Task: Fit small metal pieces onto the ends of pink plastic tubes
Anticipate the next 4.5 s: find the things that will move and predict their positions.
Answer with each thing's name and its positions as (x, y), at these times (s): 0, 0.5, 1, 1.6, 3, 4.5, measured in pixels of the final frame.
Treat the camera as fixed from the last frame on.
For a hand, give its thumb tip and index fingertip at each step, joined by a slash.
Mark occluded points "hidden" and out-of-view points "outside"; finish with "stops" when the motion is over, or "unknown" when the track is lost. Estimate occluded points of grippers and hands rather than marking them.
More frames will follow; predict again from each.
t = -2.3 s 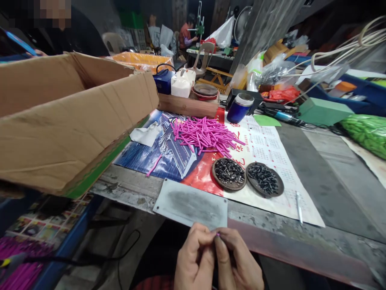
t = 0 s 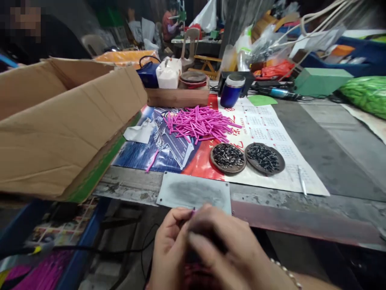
pink plastic tube: (194, 212) (204, 218) (213, 223) (213, 223) (216, 234) (208, 226)
right hand: (186, 235)/(185, 241) (213, 220)/(223, 248) (215, 231)/(210, 230) (217, 229)/(210, 228) (216, 236)/(215, 240) (211, 229)/(208, 233)

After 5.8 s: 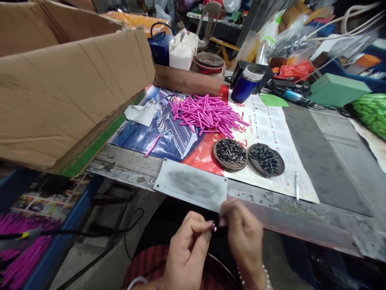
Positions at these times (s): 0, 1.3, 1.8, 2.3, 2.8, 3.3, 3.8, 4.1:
pink plastic tube: (213, 227) hidden (221, 202) hidden hidden hidden (211, 213) (211, 211)
left hand: (207, 231)/(212, 236) (191, 188)/(199, 195) (209, 205)/(216, 207) (208, 215)/(217, 207) (208, 214)/(215, 214) (208, 215)/(217, 214) (208, 219)/(214, 220) (207, 219)/(214, 221)
right hand: (225, 211)/(226, 222) (253, 223)/(247, 225) (221, 212)/(218, 211) (214, 205)/(213, 219) (213, 205)/(213, 215) (219, 202)/(216, 202) (222, 207)/(221, 220) (219, 205)/(220, 217)

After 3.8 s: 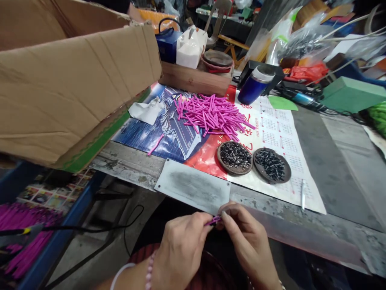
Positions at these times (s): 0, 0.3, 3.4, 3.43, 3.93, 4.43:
pink plastic tube: (213, 221) (213, 218) (157, 143) stops
left hand: (209, 223)/(214, 225) (208, 223)/(214, 226) (198, 141)/(207, 139) (194, 137)/(203, 136) (200, 132)/(198, 127) (209, 168)/(203, 168)

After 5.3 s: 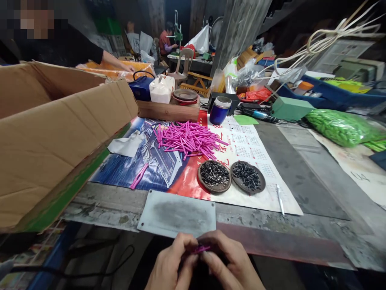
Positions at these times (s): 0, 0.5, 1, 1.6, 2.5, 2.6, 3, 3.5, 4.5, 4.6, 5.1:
pink plastic tube: (199, 250) (184, 220) (183, 214) (183, 214) (199, 199) (199, 195) (198, 205) (200, 244) (201, 259) (200, 254) (197, 234)
small metal piece: hidden hidden hidden hidden (219, 184) (214, 196) (210, 207) hidden hidden hidden (201, 233)
left hand: (193, 253)/(198, 252) (179, 222)/(184, 221) (178, 217)/(183, 217) (179, 217)/(184, 218) (204, 199)/(206, 200) (209, 197)/(210, 195) (211, 203)/(212, 200) (207, 242)/(205, 251) (198, 253)/(194, 265) (199, 251)/(193, 264) (191, 233)/(194, 240)
right hand: (204, 249)/(198, 249) (230, 189)/(225, 189) (216, 180)/(213, 181) (217, 175)/(218, 181) (219, 181)/(221, 194) (219, 186)/(219, 200) (218, 205)/(214, 216) (214, 235)/(224, 251) (209, 257)/(223, 270) (210, 255)/(219, 269) (205, 240)/(200, 226)

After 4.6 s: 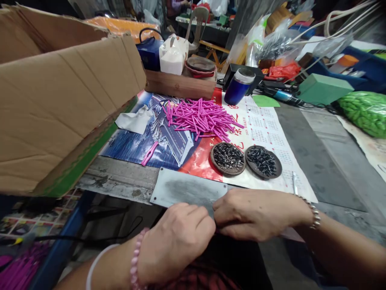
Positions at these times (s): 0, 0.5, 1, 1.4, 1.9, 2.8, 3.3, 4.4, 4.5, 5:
pink plastic tube: (215, 229) (211, 211) (217, 216) hidden hidden (210, 202) (209, 200) (208, 200) (207, 198) (212, 206)
small metal piece: hidden (216, 210) (220, 215) hidden hidden (214, 201) (212, 200) (211, 198) (211, 197) (215, 202)
left hand: (213, 226)/(206, 236) (205, 210)/(207, 216) (210, 214)/(217, 218) (216, 217)/(229, 210) (215, 214)/(229, 210) (207, 202)/(214, 207) (207, 200)/(213, 204) (206, 199)/(210, 203) (207, 198)/(210, 201) (213, 206)/(214, 206)
right hand: (224, 230)/(234, 243) (218, 216)/(213, 204) (220, 215)/(220, 218) (228, 213)/(230, 221) (230, 206)/(231, 215) (240, 171)/(238, 172) (241, 171)/(238, 170) (242, 174)/(242, 176) (240, 188)/(241, 190) (222, 212)/(222, 217)

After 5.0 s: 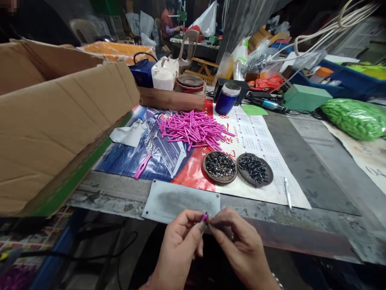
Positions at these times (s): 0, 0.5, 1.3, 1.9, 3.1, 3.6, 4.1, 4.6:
pink plastic tube: (204, 219) (206, 223) (211, 226) (208, 230) (207, 223) (209, 223) (211, 224) hidden
small metal piece: (206, 214) (206, 217) (212, 222) (209, 228) (208, 222) (211, 221) hidden hidden
left hand: (205, 219)/(207, 219) (210, 225)/(213, 228) (213, 231)/(215, 231) (203, 238)/(211, 242) (201, 229)/(210, 231) (206, 227)/(211, 234) (204, 232)/(213, 237) (206, 238)/(213, 246)
right hand: (214, 225)/(213, 230) (224, 229)/(214, 224) (215, 231)/(212, 229) (211, 234)/(208, 236) (211, 229)/(204, 229) (207, 224)/(214, 237) (213, 224)/(206, 224) (216, 229)/(211, 245)

